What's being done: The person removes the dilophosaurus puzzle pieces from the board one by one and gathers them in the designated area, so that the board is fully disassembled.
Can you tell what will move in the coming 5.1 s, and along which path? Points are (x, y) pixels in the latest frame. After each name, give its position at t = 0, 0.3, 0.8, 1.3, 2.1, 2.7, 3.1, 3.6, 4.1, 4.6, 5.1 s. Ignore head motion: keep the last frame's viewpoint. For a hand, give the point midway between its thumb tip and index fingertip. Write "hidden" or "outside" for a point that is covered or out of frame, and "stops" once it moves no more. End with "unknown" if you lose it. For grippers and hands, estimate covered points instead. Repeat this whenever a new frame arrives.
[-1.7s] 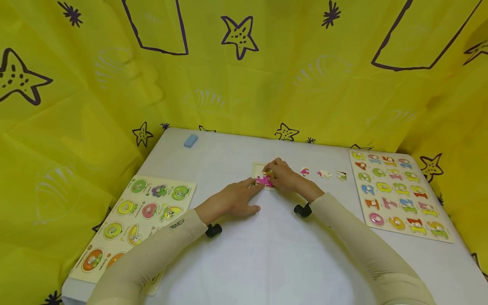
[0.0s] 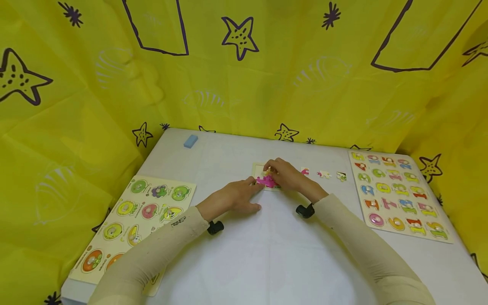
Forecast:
pink and orange jigsaw piece: (268, 176) (268, 176) (282, 172) (316, 177) (326, 189) stops
right hand: (270, 173) (271, 172) (289, 166) (323, 173) (331, 184) (323, 180) (292, 177) (280, 178) stops

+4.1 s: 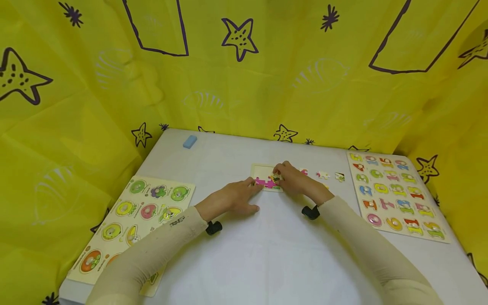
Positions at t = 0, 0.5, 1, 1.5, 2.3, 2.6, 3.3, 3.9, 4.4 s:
orange and green jigsaw piece: (275, 178) (275, 178) (274, 177) (274, 177) (275, 177) (275, 177) (275, 177) (276, 172) (298, 173)
left hand: (265, 197) (265, 197) (265, 197) (265, 197) (268, 195) (274, 196) (278, 199) stops
right hand: (278, 178) (278, 178) (280, 176) (280, 176) (279, 175) (280, 175) (280, 175) (282, 170) (303, 171)

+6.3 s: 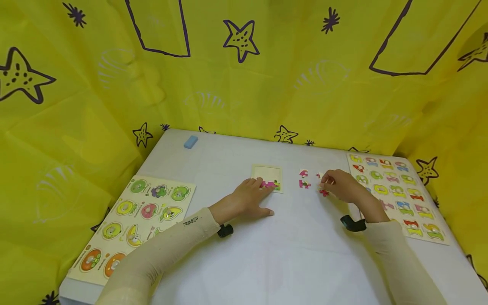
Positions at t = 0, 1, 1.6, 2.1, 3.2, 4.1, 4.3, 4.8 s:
left hand: (278, 201) (277, 200) (264, 195) (259, 196) stops
right hand: (325, 186) (274, 182) (272, 184) (268, 183) (263, 181) stops

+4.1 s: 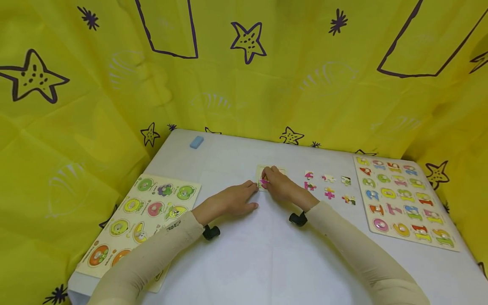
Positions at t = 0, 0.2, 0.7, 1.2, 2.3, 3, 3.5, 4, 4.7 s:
pink and green corner jigsaw piece: (262, 182) (263, 182) (263, 182) (264, 182) (270, 178) (306, 189) (310, 200) stops
right hand: (268, 181) (268, 181) (267, 181) (268, 181) (275, 176) (312, 188) (314, 196) (311, 195) (278, 185)

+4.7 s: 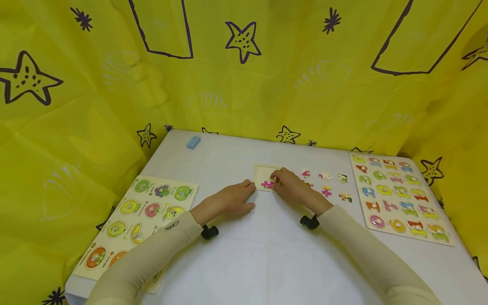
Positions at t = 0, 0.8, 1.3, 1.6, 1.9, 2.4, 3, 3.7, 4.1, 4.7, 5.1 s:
mostly pink jigsaw piece: (268, 184) (268, 183) (268, 185) (269, 187) (275, 182) (313, 194) (326, 209) (326, 208) (324, 208) (324, 208) hidden
right hand: (275, 184) (274, 185) (275, 184) (276, 185) (284, 182) (323, 193) (333, 209) (333, 207) (332, 205) (291, 189) (281, 185)

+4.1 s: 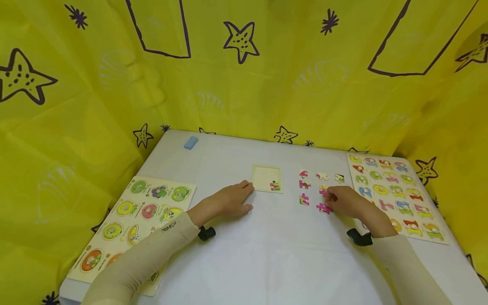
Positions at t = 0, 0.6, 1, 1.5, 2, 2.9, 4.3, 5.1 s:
right hand: (330, 204) (289, 189) (279, 185) (277, 187) (278, 188) (279, 187) (277, 188) (282, 184)

